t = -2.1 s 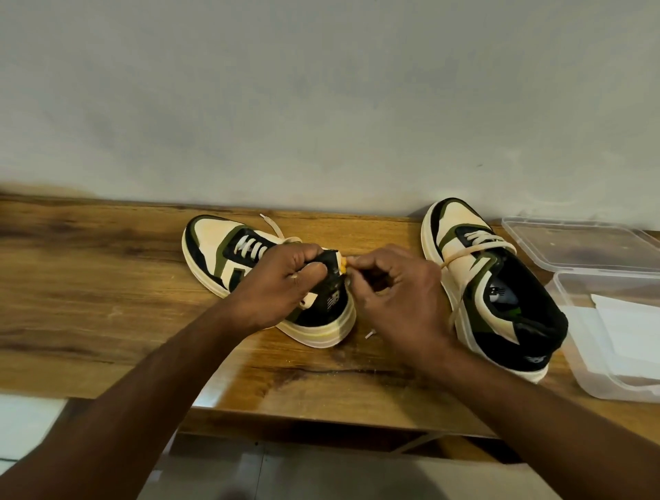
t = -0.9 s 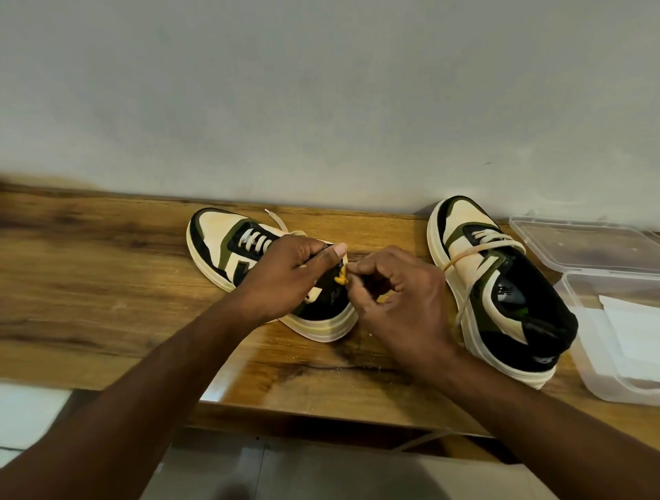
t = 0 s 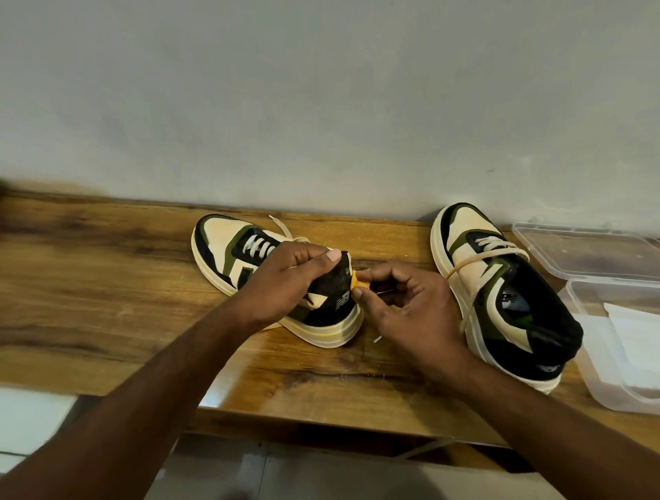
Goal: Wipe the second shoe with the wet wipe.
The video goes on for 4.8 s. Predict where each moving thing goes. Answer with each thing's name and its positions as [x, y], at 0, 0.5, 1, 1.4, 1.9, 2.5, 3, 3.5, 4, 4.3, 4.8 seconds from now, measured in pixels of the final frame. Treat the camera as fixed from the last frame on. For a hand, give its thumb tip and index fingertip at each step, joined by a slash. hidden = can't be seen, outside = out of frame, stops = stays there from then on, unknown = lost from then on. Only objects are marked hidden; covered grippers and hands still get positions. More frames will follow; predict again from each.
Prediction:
cream, green and black sneaker: [271, 275] [272, 276] [273, 277] [277, 279] [277, 276] [366, 269] [309, 263] stops
small yellow wad of wipe: [358, 281] [353, 263] [351, 272] [361, 265] [373, 263] [406, 247] [319, 281] [268, 311] [256, 340] [295, 286] [287, 296]
left hand: [335, 250]/[344, 280] [340, 248]/[342, 283] [341, 249]/[338, 289] [345, 252]/[332, 290] [369, 297]/[361, 284] [351, 308]/[360, 264] [279, 308]/[288, 281] [272, 265]/[284, 265] [288, 273]/[287, 287] [290, 273]/[284, 292] [293, 272]/[282, 294]
right hand: [357, 292]/[360, 274] [356, 270]/[359, 259] [359, 282]/[360, 274] [370, 272]/[373, 267] [379, 270]/[381, 265] [405, 254]/[409, 233] [329, 284]/[326, 261] [276, 319]/[277, 295] [271, 342]/[260, 329] [308, 293]/[302, 275] [306, 303]/[295, 287]

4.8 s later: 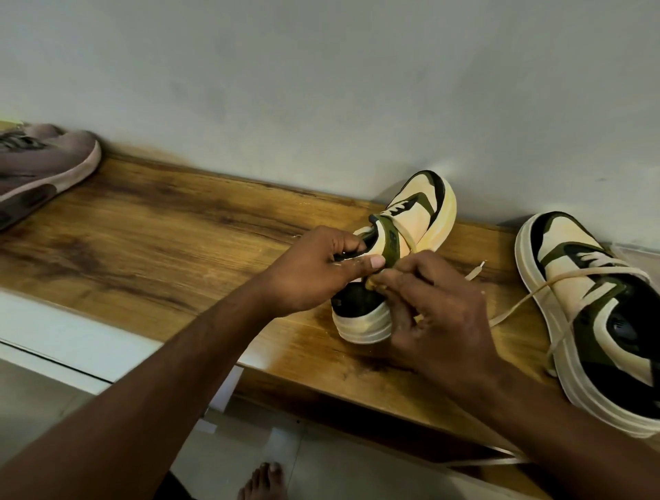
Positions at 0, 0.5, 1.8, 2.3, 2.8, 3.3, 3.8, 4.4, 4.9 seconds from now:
cream, green and black sneaker: [394, 250] [393, 252] [387, 243] [376, 242] [399, 253] [397, 252] [392, 251] [397, 251] [398, 251]
small yellow wad of wipe: [370, 283] hidden [346, 317] [401, 254] [369, 304] [361, 303] [339, 315] [381, 278] [387, 267]
left hand: [378, 261]/[367, 281] [376, 262]/[364, 284] [359, 249]/[357, 265] [359, 238]/[348, 243] [381, 261]/[380, 256] [380, 260]/[378, 261] [376, 257]/[364, 267] [382, 259]/[378, 262] [384, 252]/[378, 266]
right hand: [388, 293]/[380, 275] [381, 296]/[371, 278] [365, 324]/[352, 302] [411, 259]/[416, 243] [385, 309]/[381, 298] [385, 310]/[374, 298] [367, 322]/[350, 312] [401, 284]/[389, 271] [404, 274]/[396, 259]

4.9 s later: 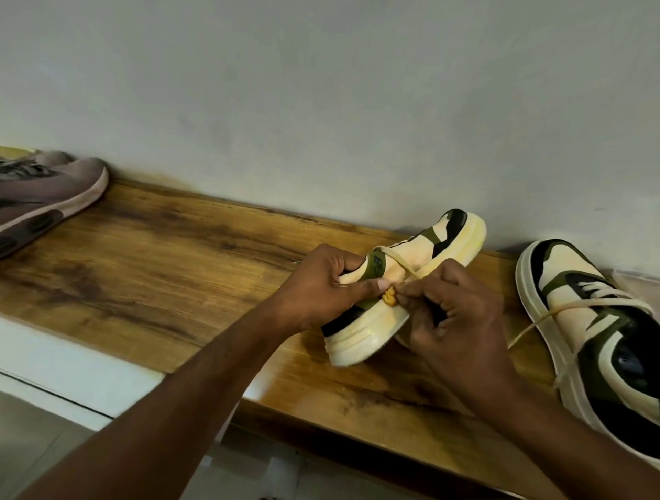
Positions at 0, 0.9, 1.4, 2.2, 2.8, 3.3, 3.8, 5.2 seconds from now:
cream, green and black sneaker: [401, 280] [405, 282] [407, 286] [401, 286] [407, 289] [403, 287] [408, 290] [388, 289]
small yellow wad of wipe: [390, 296] [404, 289] [432, 265] [403, 297] [429, 279] [401, 306] [428, 290] [468, 263]
left hand: [387, 281]/[381, 295] [398, 280]/[390, 294] [402, 284]/[396, 294] [391, 282]/[383, 298] [398, 294]/[393, 303] [390, 292]/[385, 302] [396, 296]/[397, 301] [375, 295]/[367, 299]
right hand: [408, 303]/[399, 289] [422, 302]/[413, 290] [447, 272]/[442, 258] [423, 306]/[414, 297] [450, 292]/[438, 283] [414, 324]/[403, 318] [442, 305]/[430, 298] [484, 275]/[475, 261]

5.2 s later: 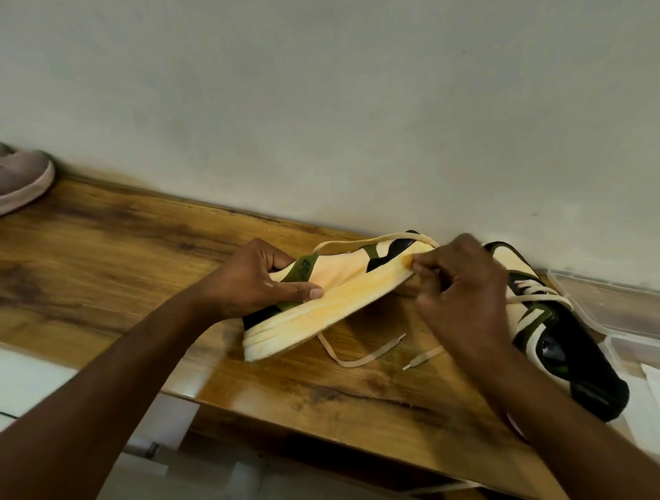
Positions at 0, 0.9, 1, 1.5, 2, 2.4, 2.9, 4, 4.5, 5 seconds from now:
cream, green and black sneaker: [332, 287] [324, 288] [316, 289] [311, 290] [317, 285] [315, 284] [314, 283] [326, 286] [333, 276] [331, 279]
small yellow wad of wipe: [408, 262] [402, 270] [388, 280] [429, 264] [404, 286] [410, 305] [389, 329] [404, 335] [353, 352] [377, 321]
left hand: [319, 293]/[312, 297] [313, 301]/[304, 291] [300, 302]/[298, 285] [268, 302]/[268, 282] [344, 345]/[346, 245] [359, 346]/[356, 267] [354, 347]/[353, 270] [321, 330]/[368, 274] [372, 324]/[318, 214] [362, 328]/[316, 221]
right hand: [423, 273]/[414, 259] [413, 278]/[408, 266] [398, 288]/[393, 277] [438, 265]/[437, 266] [411, 285]/[411, 284] [413, 315]/[411, 304] [388, 343]/[392, 341] [403, 346]/[411, 336] [361, 364]/[362, 349] [385, 326]/[377, 310]

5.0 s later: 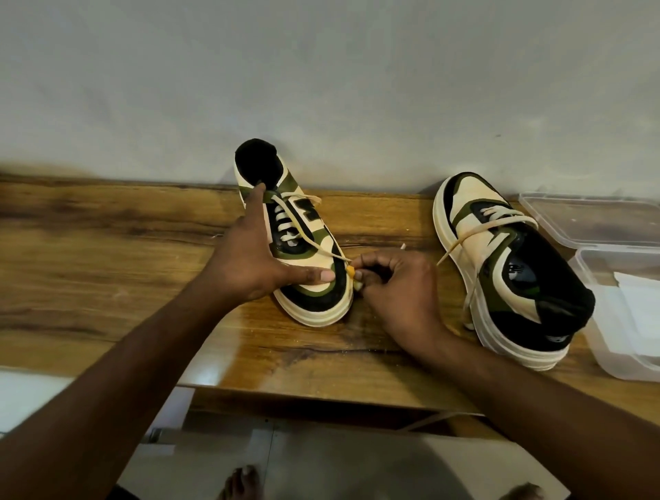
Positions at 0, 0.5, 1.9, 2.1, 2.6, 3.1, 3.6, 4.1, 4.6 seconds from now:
cream, green and black sneaker: [295, 236] [290, 233] [315, 242] [314, 242] [327, 233] [341, 222] [342, 212] [345, 209] [344, 206]
small yellow wad of wipe: [352, 271] [344, 295] [332, 284] [346, 264] [317, 263] [324, 262] [342, 252] [357, 237] [360, 229]
left hand: [333, 280]/[271, 177] [333, 276]/[272, 178] [304, 337]/[298, 192] [304, 334]/[297, 193] [321, 333]/[316, 215] [321, 317]/[314, 203] [313, 292]/[331, 235] [318, 285]/[338, 242] [306, 282]/[323, 236]
right hand: [361, 276]/[349, 260] [355, 300]/[346, 287] [342, 292]/[335, 280] [352, 268]/[348, 254] [334, 265]/[334, 250] [338, 266]/[336, 251] [355, 258]/[354, 243] [365, 244]/[367, 228] [367, 237]/[367, 221]

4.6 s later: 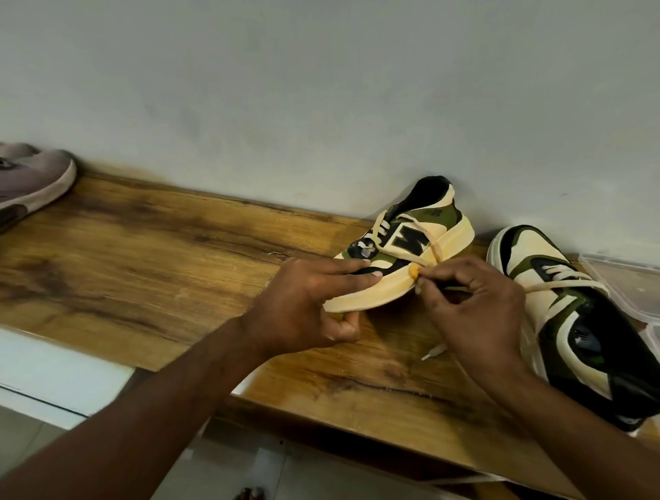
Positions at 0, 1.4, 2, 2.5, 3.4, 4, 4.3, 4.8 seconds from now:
cream, green and black sneaker: [402, 247] [400, 240] [405, 252] [413, 249] [413, 252] [407, 253] [409, 255] [405, 270]
small yellow wad of wipe: [415, 271] [414, 247] [431, 246] [397, 256] [475, 233] [430, 249] [462, 233] hidden
left hand: [355, 315]/[378, 273] [388, 273]/[375, 232] [386, 293]/[387, 244] [381, 288]/[390, 245] [382, 298]/[391, 251] [372, 295]/[382, 247] [369, 299]/[382, 252] [362, 323]/[381, 270]
right hand: [420, 280]/[422, 265] [429, 254]/[429, 236] [451, 260]/[437, 239] [424, 275]/[412, 255] [489, 250]/[478, 231] [443, 275]/[429, 249] [483, 244]/[466, 229] [499, 263]/[485, 248]

